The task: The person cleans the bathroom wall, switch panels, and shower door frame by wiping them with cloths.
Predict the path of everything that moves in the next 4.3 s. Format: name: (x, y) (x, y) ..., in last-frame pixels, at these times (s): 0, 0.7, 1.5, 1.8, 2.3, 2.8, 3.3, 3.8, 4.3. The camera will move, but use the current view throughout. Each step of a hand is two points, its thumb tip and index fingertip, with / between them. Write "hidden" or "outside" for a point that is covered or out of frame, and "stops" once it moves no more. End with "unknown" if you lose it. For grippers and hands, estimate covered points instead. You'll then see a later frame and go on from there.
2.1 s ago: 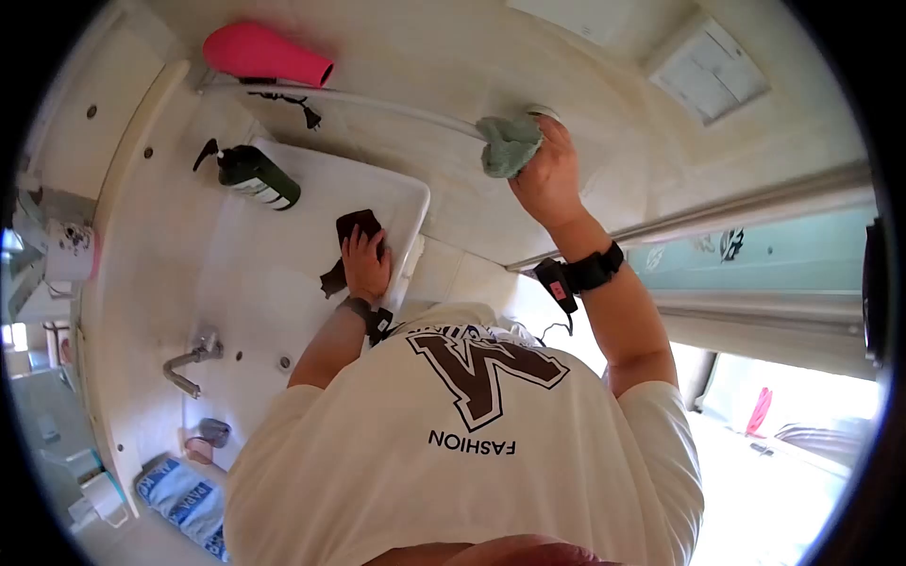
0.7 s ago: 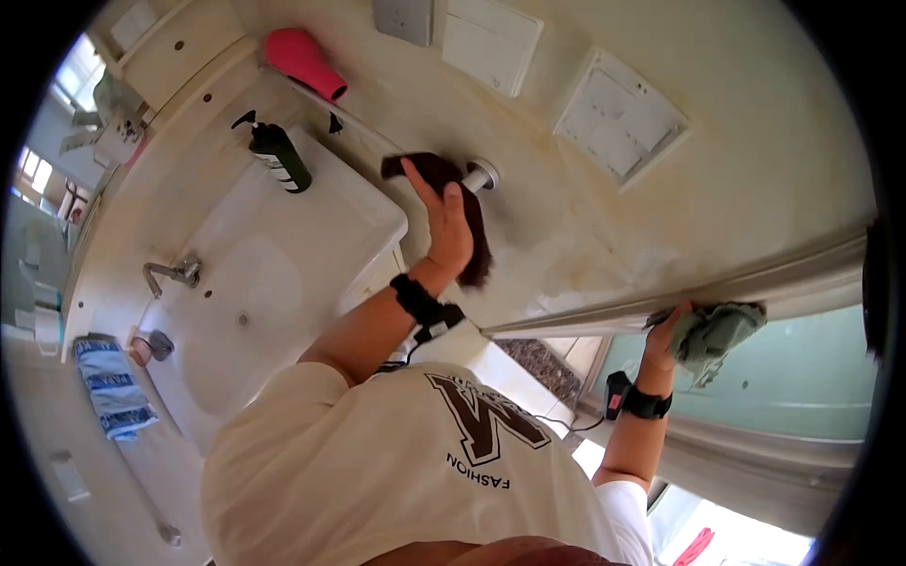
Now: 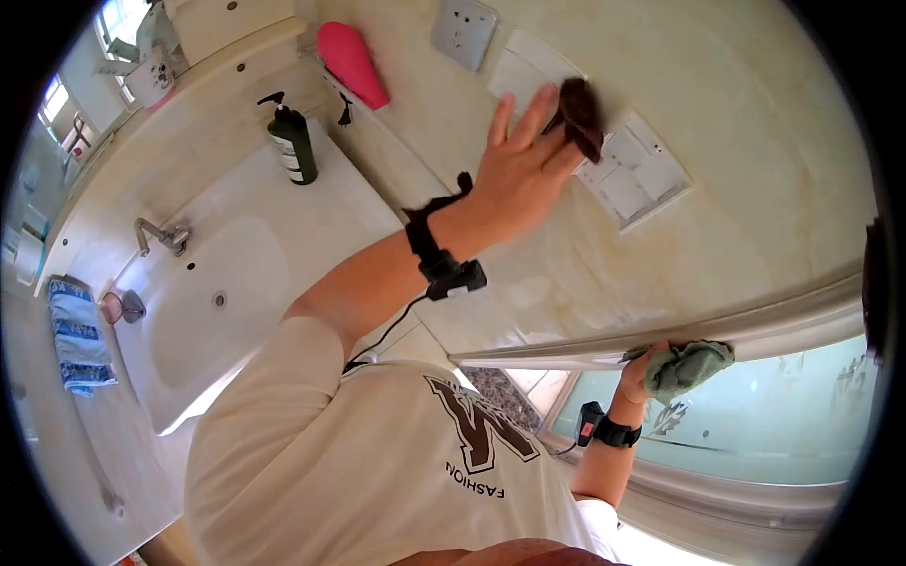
dark brown cloth: (578, 119) (600, 81) (569, 63) (480, 65) (471, 113) (463, 195) (426, 165) (413, 162) (428, 233)
green cloth: (685, 368) (686, 372) (687, 373) (685, 371) (687, 370) (685, 369) (687, 370) (688, 369) (543, 298)
left hand: (557, 155)/(583, 134) (583, 120)/(591, 115) (543, 98)/(552, 82) (490, 101)/(500, 66) (471, 120)/(484, 94) (450, 225)/(474, 215) (432, 213)/(453, 197) (407, 197)/(421, 178) (402, 204)/(431, 192)
right hand: (658, 342)/(684, 335) (663, 345)/(686, 340) (662, 348)/(680, 342) (665, 344)/(688, 341) (664, 342)/(688, 340) (663, 340)/(683, 344) (664, 342)/(692, 344) (662, 341)/(687, 343) (525, 307)/(537, 287)

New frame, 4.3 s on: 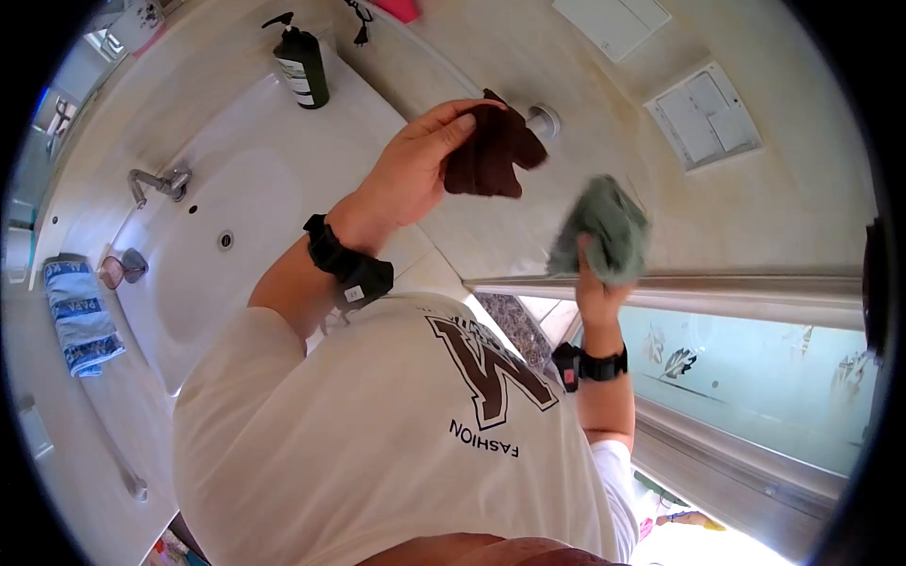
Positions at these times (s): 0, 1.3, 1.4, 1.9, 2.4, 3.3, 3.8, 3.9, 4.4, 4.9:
dark brown cloth: (493, 150) (531, 216) (537, 211) (398, 188) (405, 196) (422, 134) (452, 69) (438, 64) (470, 83) (506, 113)
green cloth: (604, 231) (607, 232) (603, 228) (638, 248) (598, 377) (603, 302) (709, 271) (702, 272) stops
left hand: (465, 115)/(496, 105) (471, 182)/(489, 137) (482, 201)/(501, 149) (416, 139)/(421, 156) (409, 144)/(412, 157) (376, 92)/(409, 98) (469, 67)/(467, 45) (438, 37)/(413, 11) (447, 43)/(451, 53) (482, 78)/(487, 84)
right hand: (585, 238)/(599, 218) (573, 234)/(578, 202) (569, 229)/(575, 198) (631, 279)/(638, 241) (593, 451)/(634, 401) (619, 345)/(643, 288) (708, 282)/(755, 289) (700, 284)/(743, 288) (698, 281)/(736, 280) (697, 278)/(733, 278)

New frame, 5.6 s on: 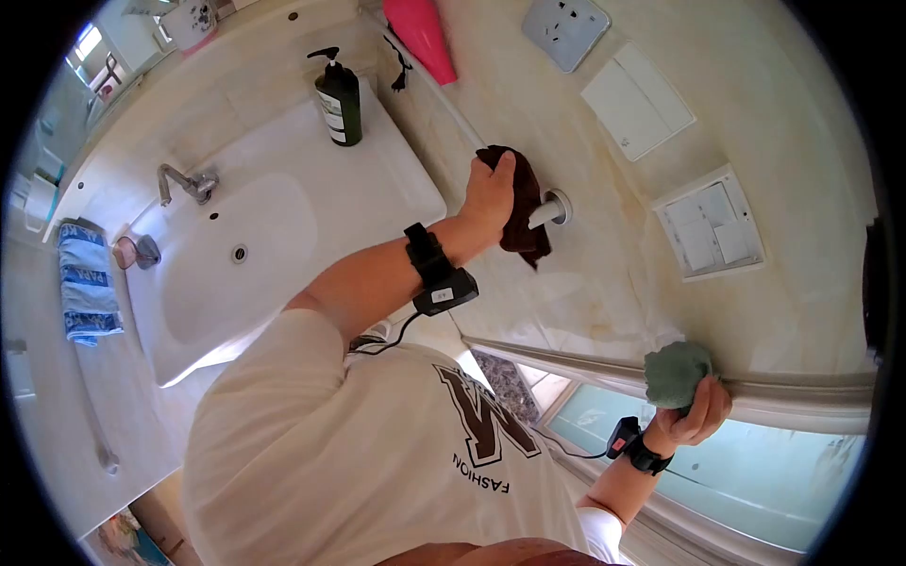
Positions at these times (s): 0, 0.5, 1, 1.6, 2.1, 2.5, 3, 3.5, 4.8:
dark brown cloth: (521, 201) (502, 172) (396, 92) (403, 63) (404, 59) (432, 100) (451, 214) (433, 356) (503, 421)
green cloth: (677, 375) (676, 376) (675, 366) (674, 350) (678, 345) (674, 349) (660, 386) (645, 412) (536, 417)
left hand: (506, 155)/(513, 162) (487, 133)/(488, 143) (361, 68)/(384, 68) (402, 77)/(392, 42) (392, 37)/(391, 46) (426, 71)/(428, 72) (438, 184)/(462, 188) (401, 328)/(440, 335) (526, 404)/(529, 389)
right hand: (676, 381)/(708, 382) (678, 388)/(708, 381) (678, 376)/(707, 373) (676, 373)/(710, 361) (686, 349)/(713, 358) (681, 356)/(711, 361) (663, 392)/(695, 387) (653, 412)/(673, 401) (557, 403)/(538, 390)

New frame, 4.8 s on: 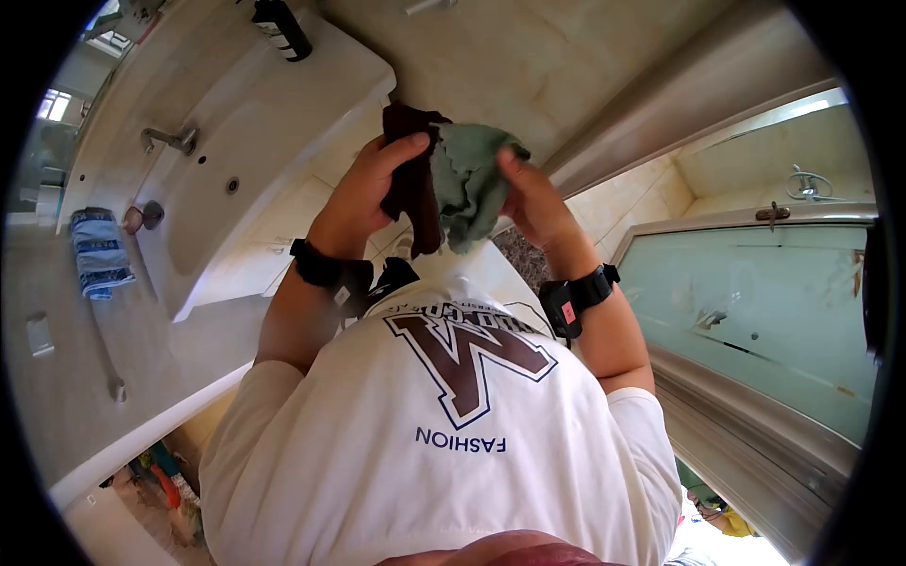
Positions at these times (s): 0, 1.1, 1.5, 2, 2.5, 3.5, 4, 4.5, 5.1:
dark brown cloth: (411, 173) (444, 185) (409, 196) (357, 188) (366, 196) (366, 201) (383, 177) (551, 227) (407, 180)
green cloth: (470, 178) (503, 164) (464, 193) (453, 165) (461, 175) (488, 188) (497, 175) (648, 258) (677, 88)
left hand: (421, 133)/(439, 133) (462, 218)/(463, 198) (412, 153)/(426, 157) (333, 151)/(383, 138) (374, 187)/(390, 170) (381, 200)/(390, 178) (403, 160)/(404, 151) (546, 241)/(578, 215) (400, 142)/(416, 165)
right hand: (497, 159)/(477, 158) (484, 199)/(482, 160) (481, 197)/(471, 192) (520, 191)/(530, 146) (537, 182)/(526, 167) (592, 191)/(579, 178) (584, 195)/(585, 177) (690, 257)/(672, 217) (686, 89)/(789, 119)

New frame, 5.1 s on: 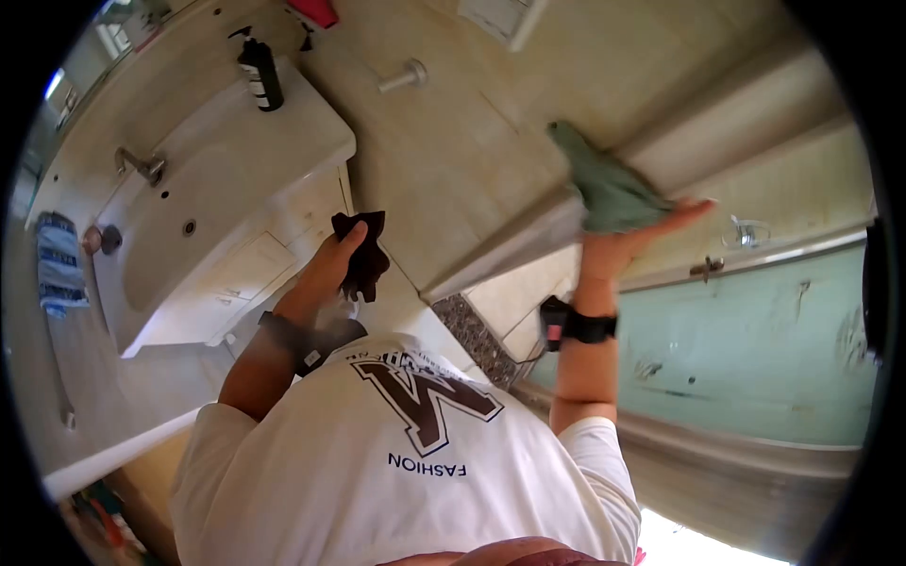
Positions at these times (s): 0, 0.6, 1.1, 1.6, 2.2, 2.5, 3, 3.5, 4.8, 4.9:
dark brown cloth: (364, 255) (358, 247) (395, 72) (384, 21) (372, 6) outside outside outside outside outside
green cloth: (609, 187) (562, 239) (662, 188) (669, 209) (686, 238) (682, 233) (678, 220) (688, 238) (679, 249) (681, 250)
left hand: (361, 219)/(372, 241) (345, 228)/(359, 241) (411, 102)/(418, 68) outside outside outside outside outside outside outside
right hand: (617, 188)/(708, 202) (563, 237)/(577, 213) (655, 166)/(680, 165) (687, 188)/(704, 186) (691, 210)/(711, 209) (673, 204)/(706, 199) (670, 179)/(706, 187) (685, 205)/(713, 212) (676, 217)/(703, 225) (675, 216)/(701, 224)

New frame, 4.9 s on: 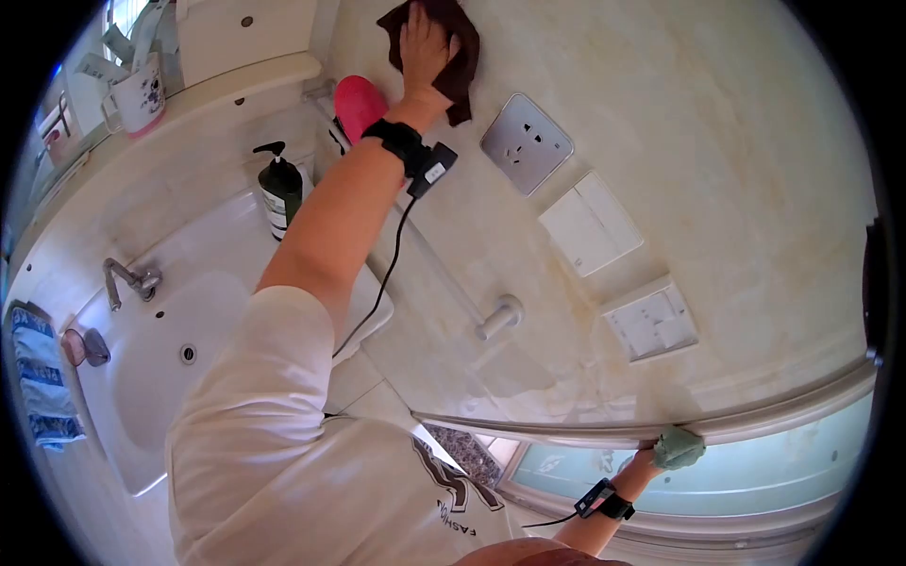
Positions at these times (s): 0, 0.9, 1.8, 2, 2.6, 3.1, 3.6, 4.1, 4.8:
dark brown cloth: (436, 48) (530, 38) (722, 215) (657, 114) (719, 390) (716, 390) (565, 362) (560, 333) (608, 312)
green cloth: (678, 449) (678, 442) (652, 442) (647, 439) (689, 428) (688, 447) (687, 427) (692, 430) (691, 437)
left hand: (464, 36)/(442, 2) (590, 40)/outside (744, 252)/(771, 203) (747, 81)/outside (711, 409)/(752, 398) (713, 411)/(748, 388) (586, 355)/(560, 324) (584, 328)/(573, 303) (618, 331)/(620, 313)
right hand: (680, 432)/(694, 424) (676, 429)/(688, 418) (662, 428)/(672, 413) (656, 428)/(674, 411) (699, 427)/(719, 400) (685, 441)/(715, 423) (676, 423)/(702, 405) (702, 428)/(714, 408) (688, 433)/(716, 417)

